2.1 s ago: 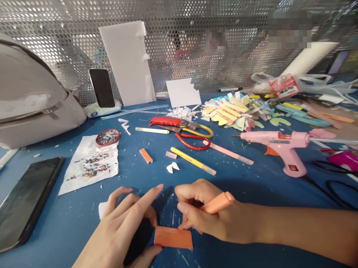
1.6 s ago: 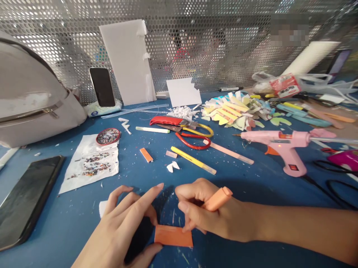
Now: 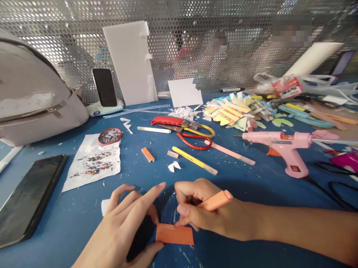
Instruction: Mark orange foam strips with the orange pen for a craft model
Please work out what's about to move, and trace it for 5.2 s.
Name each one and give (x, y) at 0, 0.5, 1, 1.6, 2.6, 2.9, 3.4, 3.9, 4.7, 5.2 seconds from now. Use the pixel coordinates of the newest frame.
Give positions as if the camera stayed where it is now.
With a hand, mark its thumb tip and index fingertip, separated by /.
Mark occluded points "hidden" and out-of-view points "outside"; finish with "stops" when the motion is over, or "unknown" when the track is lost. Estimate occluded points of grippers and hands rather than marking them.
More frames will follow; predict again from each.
right hand: (172, 211)/(195, 215) (173, 212)/(199, 218) (173, 210)/(200, 216) (173, 214)/(202, 220) (171, 213)/(193, 214) (172, 219)/(195, 220) (171, 221)/(193, 218) (171, 228)/(195, 218) (171, 219)/(194, 218) (172, 218)/(192, 217)

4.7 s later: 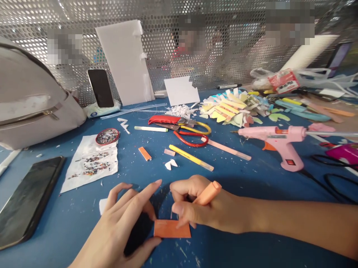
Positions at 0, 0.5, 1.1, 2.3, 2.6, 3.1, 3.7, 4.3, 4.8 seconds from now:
right hand: (165, 214)/(189, 213) (166, 214)/(187, 212) (166, 213)/(187, 211) (166, 205)/(191, 209) (165, 201)/(191, 207) (165, 197)/(191, 207) (167, 203)/(192, 209) (168, 214)/(192, 213) (167, 210)/(192, 213)

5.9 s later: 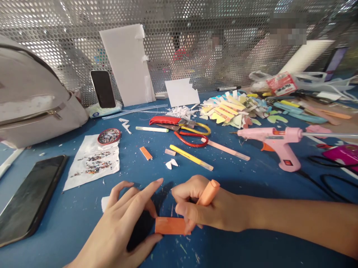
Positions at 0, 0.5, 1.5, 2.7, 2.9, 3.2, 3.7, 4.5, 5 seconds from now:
orange pen: (203, 203) (200, 203) (195, 202) (194, 203) (195, 203) (193, 202) (194, 201) (200, 204) (202, 203)
right hand: (169, 211)/(195, 213) (168, 215)/(189, 213) (166, 220)/(184, 212) (167, 227)/(179, 214) (166, 228)/(181, 215) (166, 228)/(180, 212) (166, 216)/(185, 213) (167, 213)/(193, 217) (169, 198)/(198, 219)

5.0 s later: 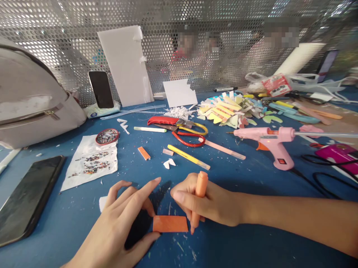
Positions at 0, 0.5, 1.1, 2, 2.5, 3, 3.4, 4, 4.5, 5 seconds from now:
orange pen: (199, 200) (201, 191) (206, 180) (205, 202) (196, 211) (197, 204) stops
wide orange foam strip: (170, 224) (170, 225) (162, 238) (169, 244) (170, 248) stops
left hand: (150, 212)/(160, 181) (149, 213)/(159, 181) (140, 203)/(163, 179) (147, 251)/(162, 181) outside/(163, 176) outside/(164, 178) outside/(165, 177) outside/(164, 179) outside/(165, 179) outside/(165, 179)
right hand: (166, 196)/(195, 216) (176, 174)/(195, 209) (186, 160)/(195, 194) (175, 208)/(191, 215) (169, 234)/(184, 226) (169, 213)/(188, 218) (171, 201)/(195, 221) (169, 204)/(194, 222) (169, 207)/(192, 220) (167, 210)/(190, 217)

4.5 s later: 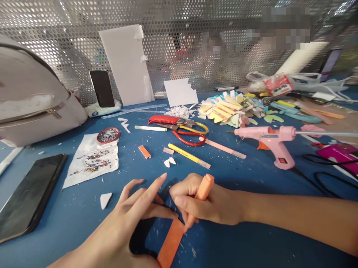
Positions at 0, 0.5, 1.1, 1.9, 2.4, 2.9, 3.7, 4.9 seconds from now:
orange pen: (199, 200) (198, 200) (196, 202) (200, 197) (201, 197) (202, 196) (209, 200) (208, 210)
wide orange foam strip: (171, 243) (172, 244) (172, 244) (172, 244) (172, 229) (173, 228) (166, 217) (166, 218)
left hand: outside/(165, 177) outside/(165, 177) outside/(165, 177) outside/(166, 177) (146, 263)/(167, 182) (172, 244)/(166, 177) (143, 210)/(154, 166) (143, 211)/(155, 168)
right hand: (170, 205)/(192, 217) (168, 207)/(190, 215) (168, 209)/(187, 213) (170, 196)/(192, 217) (172, 197)/(194, 214) (172, 196)/(193, 214) (178, 197)/(204, 200) (182, 204)/(200, 211)

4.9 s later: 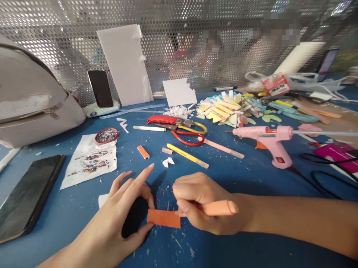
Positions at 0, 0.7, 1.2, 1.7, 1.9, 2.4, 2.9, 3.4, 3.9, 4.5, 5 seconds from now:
orange pen: (206, 209) (207, 207) (207, 201) (202, 197) (206, 198) (205, 200) (205, 205) (219, 220) (219, 220) (216, 219) (212, 192)
wide orange foam strip: (164, 218) (164, 218) (164, 219) (163, 218) (164, 219) (164, 219) (164, 219) (146, 179) (135, 163) (137, 168) (137, 168)
narrow orange foam strip: (143, 152) (143, 152) (143, 152) (143, 152) (143, 152) (143, 152) (143, 152) (143, 152) (143, 152) (143, 153) (154, 177)
left hand: (142, 211)/(153, 168) (141, 210)/(153, 168) (145, 210)/(155, 168) (144, 211)/(154, 169) (145, 211)/(154, 169) (145, 212)/(155, 171) (146, 207)/(155, 169) (131, 173)/(131, 134) (127, 149)/(135, 120) (147, 154)/(143, 140) (149, 178)/(154, 132)
right hand: (180, 204)/(198, 211) (178, 199)/(202, 203) (176, 194)/(202, 201) (176, 189)/(200, 199) (176, 190)/(202, 197) (177, 196)/(203, 201) (178, 204)/(205, 206) (190, 221)/(215, 219) (190, 223)/(215, 215) (190, 220)/(212, 218) (186, 180)/(198, 205)

